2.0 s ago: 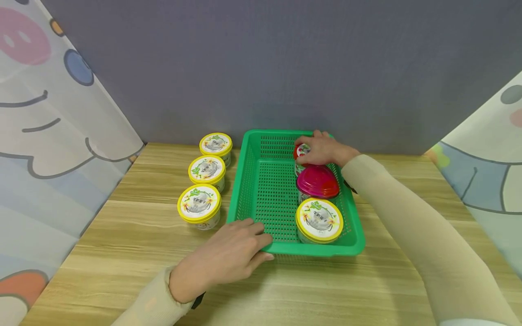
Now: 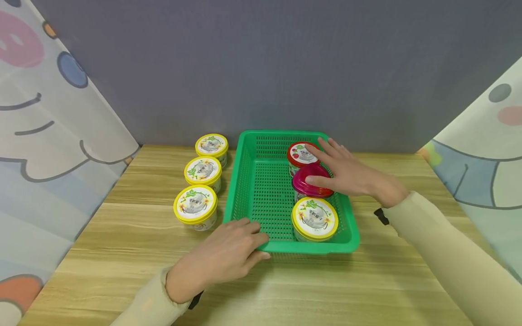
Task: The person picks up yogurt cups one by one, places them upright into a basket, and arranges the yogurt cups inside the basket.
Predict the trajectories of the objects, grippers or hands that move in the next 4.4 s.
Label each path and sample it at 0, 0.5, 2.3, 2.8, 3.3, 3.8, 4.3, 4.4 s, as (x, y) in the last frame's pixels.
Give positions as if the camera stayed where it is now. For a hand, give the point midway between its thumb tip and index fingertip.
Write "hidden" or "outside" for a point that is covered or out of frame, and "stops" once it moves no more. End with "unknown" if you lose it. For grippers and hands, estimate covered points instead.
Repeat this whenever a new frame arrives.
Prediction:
left hand: (261, 260) (262, 260) (262, 260) (261, 260) (261, 259) (262, 251) (263, 223) (261, 218)

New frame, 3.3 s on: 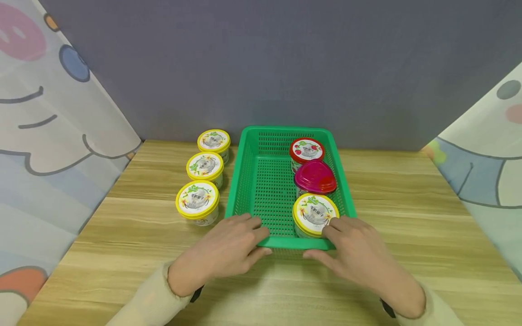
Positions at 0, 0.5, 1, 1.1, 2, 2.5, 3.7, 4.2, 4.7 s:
left hand: (262, 255) (263, 247) (265, 219) (263, 214) (221, 180) (208, 183) (212, 200) stops

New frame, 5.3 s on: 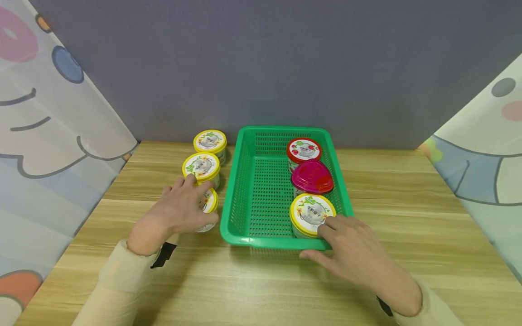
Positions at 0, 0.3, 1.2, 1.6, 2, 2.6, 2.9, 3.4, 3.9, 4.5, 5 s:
yellow-rimmed yogurt cup: (198, 207) (197, 204) (194, 191) (197, 186) (206, 180) (228, 179) (239, 180) (253, 186) (259, 197) (261, 208) (262, 212)
left hand: (209, 203) (206, 199) (203, 183) (206, 179) (215, 173) (239, 174) (253, 178) (266, 186) (276, 197) (277, 212) (279, 218)

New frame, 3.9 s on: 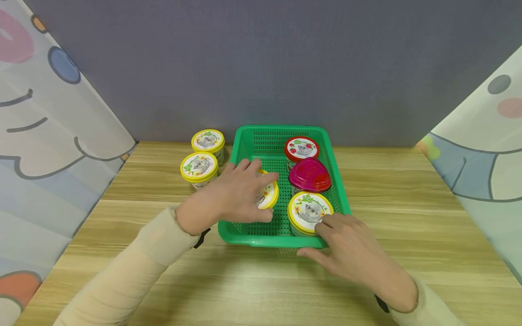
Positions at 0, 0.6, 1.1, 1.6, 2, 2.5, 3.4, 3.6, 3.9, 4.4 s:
yellow-rimmed yogurt cup: (256, 196) (259, 207) (260, 211) stops
left hand: (273, 196) (275, 211) (277, 216) (280, 220) (281, 221) (286, 219) (274, 198) (267, 192) (259, 183) (246, 172)

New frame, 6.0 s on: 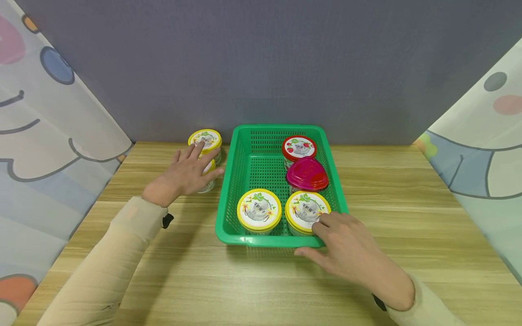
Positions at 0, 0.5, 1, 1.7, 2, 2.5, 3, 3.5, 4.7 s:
yellow-rimmed yogurt cup: (198, 171) (198, 171) (198, 176) (198, 179) (198, 179) (199, 178) (200, 171) (201, 161) (215, 138)
left hand: (216, 159) (214, 163) (212, 167) (210, 170) (210, 171) (212, 171) (211, 164) (211, 152) (230, 129)

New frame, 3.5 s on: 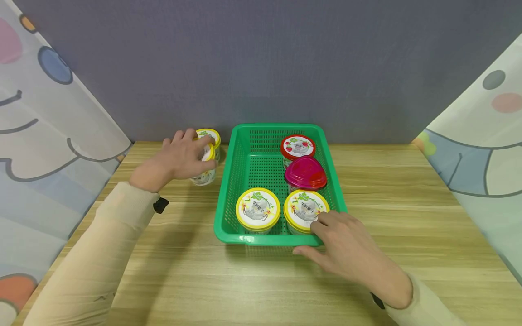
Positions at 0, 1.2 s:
yellow-rimmed yogurt cup: (199, 160) (213, 137)
left hand: (210, 152) (228, 128)

